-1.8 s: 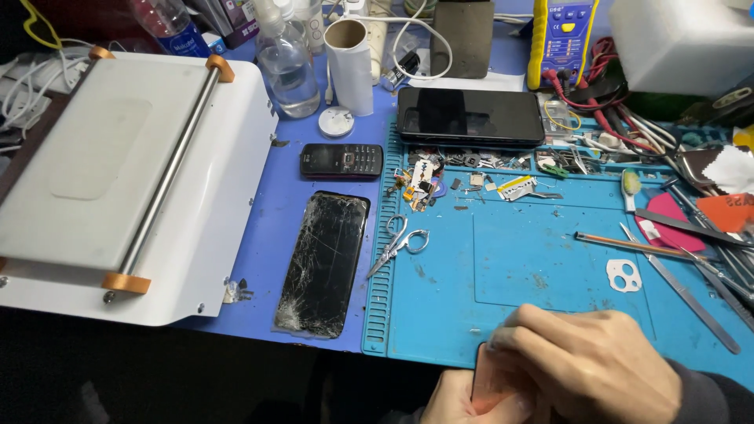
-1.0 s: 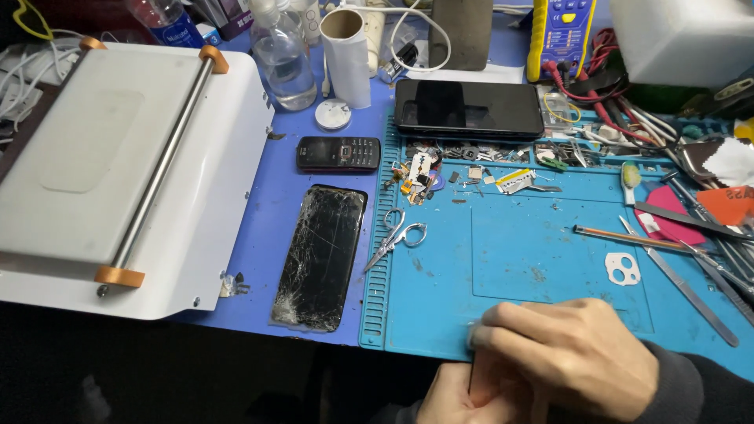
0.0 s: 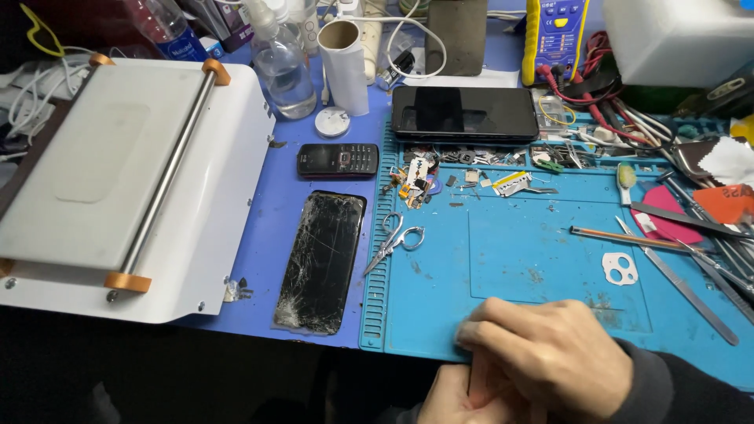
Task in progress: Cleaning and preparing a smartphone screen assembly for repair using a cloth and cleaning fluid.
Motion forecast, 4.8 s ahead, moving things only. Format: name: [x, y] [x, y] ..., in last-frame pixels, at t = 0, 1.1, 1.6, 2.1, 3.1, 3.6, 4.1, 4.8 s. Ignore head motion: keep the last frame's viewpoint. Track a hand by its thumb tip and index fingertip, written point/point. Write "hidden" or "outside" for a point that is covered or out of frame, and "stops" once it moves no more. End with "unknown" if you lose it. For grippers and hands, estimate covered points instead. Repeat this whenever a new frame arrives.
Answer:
copper-backed phone screen assembly: [497, 398] outside outside outside [501, 395] [528, 412] [572, 299] [470, 260]
gray cleaning cloth: hidden hidden [489, 340] [488, 337] [505, 351] [516, 358] [662, 314] [564, 336]
left hand: [519, 394]/[522, 333] [517, 403]/[524, 378] [519, 396]/[524, 371] [521, 396]/[526, 370] [520, 393]/[517, 337] [545, 414]/[552, 380] [487, 326]/[525, 283] [495, 248]/[480, 231]
right hand: [506, 371]/[476, 334] [524, 368]/[492, 333] [512, 352]/[491, 330] [517, 357]/[486, 328] [520, 369]/[494, 333] [541, 381]/[523, 356] [627, 258]/[626, 241] [578, 290]/[576, 274]

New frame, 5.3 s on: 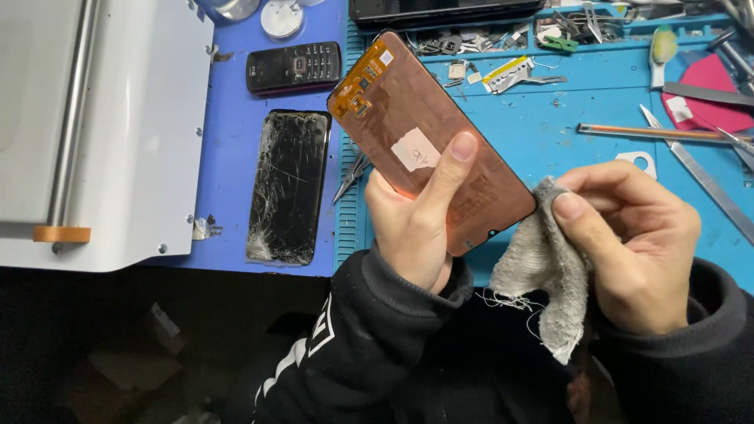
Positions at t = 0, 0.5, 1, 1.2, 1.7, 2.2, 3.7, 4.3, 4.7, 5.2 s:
copper-backed phone screen assembly: [431, 146] [428, 131] [439, 141] [434, 133] [456, 160] [469, 171] [472, 186] [477, 162] [466, 154] [487, 192]
gray cleaning cloth: [549, 269] [537, 269] [543, 263] [544, 274] [555, 267] [552, 250] [563, 274] [557, 260] [561, 278] [567, 225]
left hand: [464, 144]/[456, 124] [465, 130]/[456, 98] [483, 144]/[473, 113] [479, 140]/[474, 113] [490, 166]/[489, 148] [503, 185]/[506, 164] [507, 202]/[515, 176] [512, 176]/[513, 151] [493, 155]/[479, 117] [512, 185]/[505, 147]
right hand: [566, 202]/[563, 191] [535, 207]/[529, 200] [526, 195]/[521, 185] [533, 204]/[531, 193] [536, 196]/[536, 196] [537, 176]/[541, 174] [542, 205]/[548, 196] [542, 182]/[550, 177] [535, 212]/[543, 204] [556, 133]/[566, 126]

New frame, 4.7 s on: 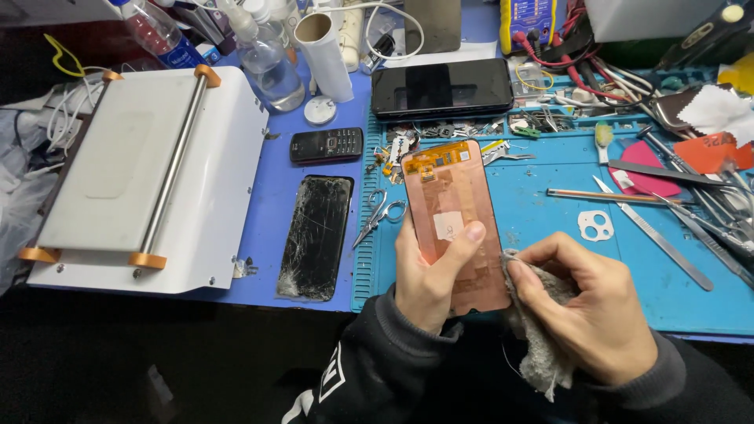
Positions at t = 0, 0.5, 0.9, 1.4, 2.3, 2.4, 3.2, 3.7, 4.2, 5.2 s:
copper-backed phone screen assembly: [457, 226] [475, 256] [481, 274] [493, 283] [439, 251] [443, 252] [466, 266] [476, 276] [444, 249] [484, 284]
gray cleaning cloth: [542, 330] [539, 283] [537, 254] [549, 249] [533, 352] [534, 343] [529, 312] [535, 287] [522, 320] [540, 286]
left hand: [477, 228]/[465, 200] [493, 250]/[486, 222] [497, 256]/[484, 214] [509, 261]/[499, 219] [454, 230]/[451, 206] [459, 236]/[457, 211] [488, 249]/[489, 227] [488, 248]/[478, 216] [466, 229]/[465, 208] [487, 250]/[478, 223]
right hand: [515, 273]/[522, 267] [523, 212]/[530, 207] [524, 203]/[532, 204] [531, 209]/[537, 208] [507, 291]/[516, 290] [504, 287]/[512, 286] [519, 231]/[520, 228] [514, 222]/[514, 222] [501, 248]/[506, 244] [504, 239]/[508, 235]

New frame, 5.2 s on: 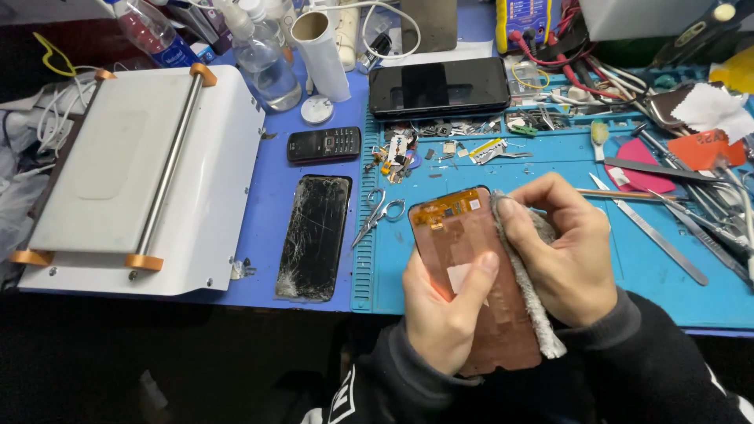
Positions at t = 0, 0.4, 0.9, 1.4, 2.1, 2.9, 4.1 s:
copper-backed phone screen assembly: [475, 280] [435, 258] [410, 235] [407, 248] [434, 270] [456, 288] [437, 260]
gray cleaning cloth: [533, 280] [516, 328] [539, 345] [518, 343] [525, 329] [525, 285] [626, 259]
left hand: [477, 247]/[468, 220] [451, 235]/[448, 221] [411, 211]/[407, 199] [426, 232]/[426, 227] [439, 244]/[424, 213] [468, 270]/[460, 238] [432, 246]/[432, 230]
right hand: [495, 234]/[499, 231] [499, 246]/[502, 246] [518, 282]/[518, 280] [483, 261]/[488, 258] [484, 263]/[486, 265] [487, 219]/[492, 222] unknown

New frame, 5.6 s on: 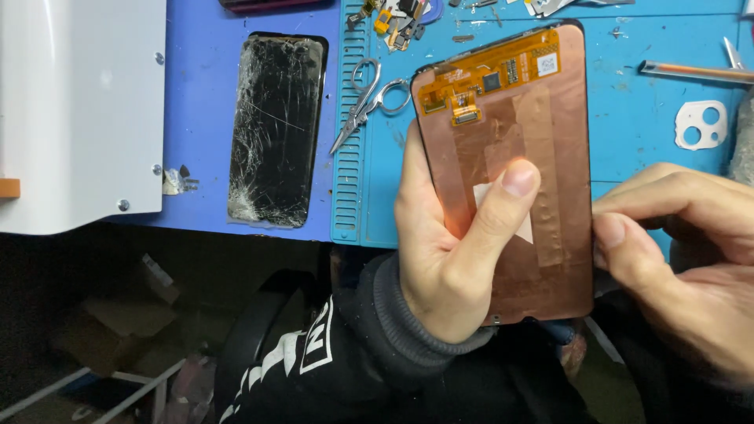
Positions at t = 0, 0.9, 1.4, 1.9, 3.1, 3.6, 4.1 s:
copper-backed phone screen assembly: [509, 174] [502, 177] [541, 279] [555, 267] [538, 254] [530, 220] [540, 199]
gray cleaning cloth: [742, 159] [742, 159] [742, 159] outside outside outside outside
left hand: [516, 177]/[492, 124] [502, 169]/[447, 90] [550, 302]/[591, 285] [548, 296]/[589, 272] [556, 275]/[587, 264] [575, 256]/[638, 217] [639, 281]/[650, 172]
right hand: [598, 223]/[591, 225] [609, 236]/[586, 215] [625, 276]/[599, 248] outside outside unknown

